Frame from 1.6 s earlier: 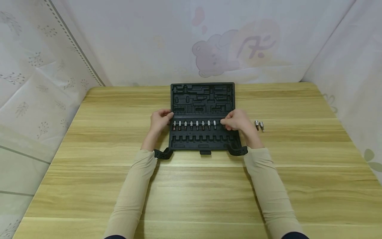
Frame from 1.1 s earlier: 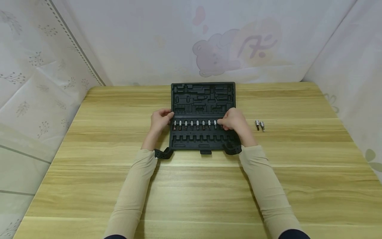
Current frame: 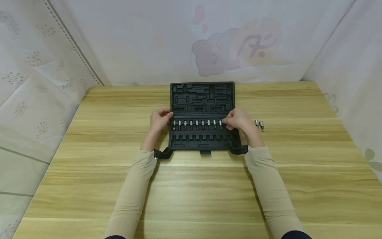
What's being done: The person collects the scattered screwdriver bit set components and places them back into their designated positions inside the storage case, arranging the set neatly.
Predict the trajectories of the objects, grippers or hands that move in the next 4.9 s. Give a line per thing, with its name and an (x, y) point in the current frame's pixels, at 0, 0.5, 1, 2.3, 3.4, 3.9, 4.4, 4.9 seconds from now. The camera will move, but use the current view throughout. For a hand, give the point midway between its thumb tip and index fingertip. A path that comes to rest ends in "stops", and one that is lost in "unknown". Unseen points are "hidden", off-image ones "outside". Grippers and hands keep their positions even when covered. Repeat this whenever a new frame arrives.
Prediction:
silver screwdriver bit socket: (262, 125) hidden hidden (262, 126) (262, 127) (254, 125) (243, 123) (235, 122)
right hand: (232, 123) (242, 121) (253, 121) (272, 125) (270, 128) (261, 125) (251, 122) (242, 121)

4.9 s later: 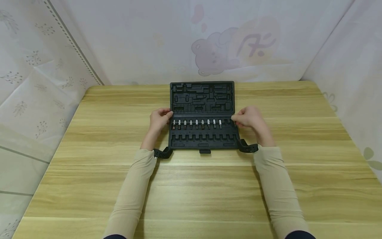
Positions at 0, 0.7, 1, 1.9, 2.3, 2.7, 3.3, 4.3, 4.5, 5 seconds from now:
silver screwdriver bit socket: (235, 121) (227, 123) stops
right hand: (242, 120) (235, 122) (234, 122) (234, 122) (235, 122) (235, 121) (235, 121) (237, 120) (240, 119) (250, 118)

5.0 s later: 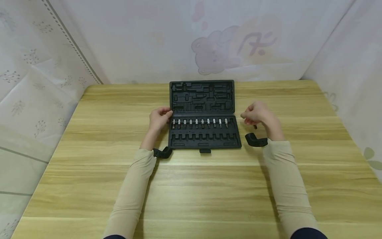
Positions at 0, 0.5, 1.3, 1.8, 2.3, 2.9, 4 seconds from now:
silver screwdriver bit socket: (255, 125) (255, 125) (255, 124) (255, 124) (251, 123) (241, 122) (233, 123)
right hand: (250, 118) (260, 119) (264, 124) (262, 124) (258, 123) (248, 122) (240, 123)

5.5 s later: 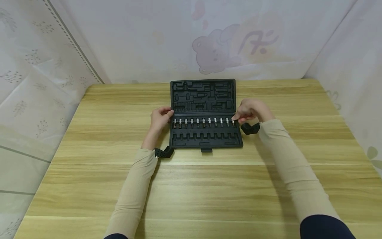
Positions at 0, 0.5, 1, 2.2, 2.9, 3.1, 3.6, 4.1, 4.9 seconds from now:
left hand: (179, 109) (179, 109) (179, 109) (177, 90) (177, 90) (177, 90) (176, 90) (175, 92) (174, 99)
right hand: (242, 120) (241, 121) (242, 120) (243, 90) (244, 89) (245, 90) (246, 91) (248, 95) (252, 100)

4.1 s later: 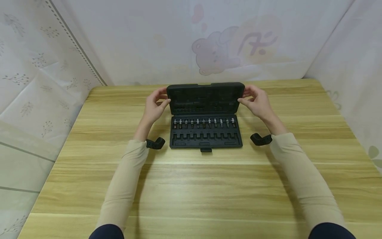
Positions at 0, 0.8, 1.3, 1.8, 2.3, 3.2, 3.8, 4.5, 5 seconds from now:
black plastic tool case: (205, 116) (206, 118) (207, 124) (207, 126) (206, 128) stops
left hand: (176, 93) (175, 100) (175, 113) (175, 126) (176, 134) (178, 138) (178, 138) (192, 138) (210, 143)
right hand: (247, 95) (251, 100) (253, 111) (254, 123) (248, 136) (246, 141) (216, 144) stops

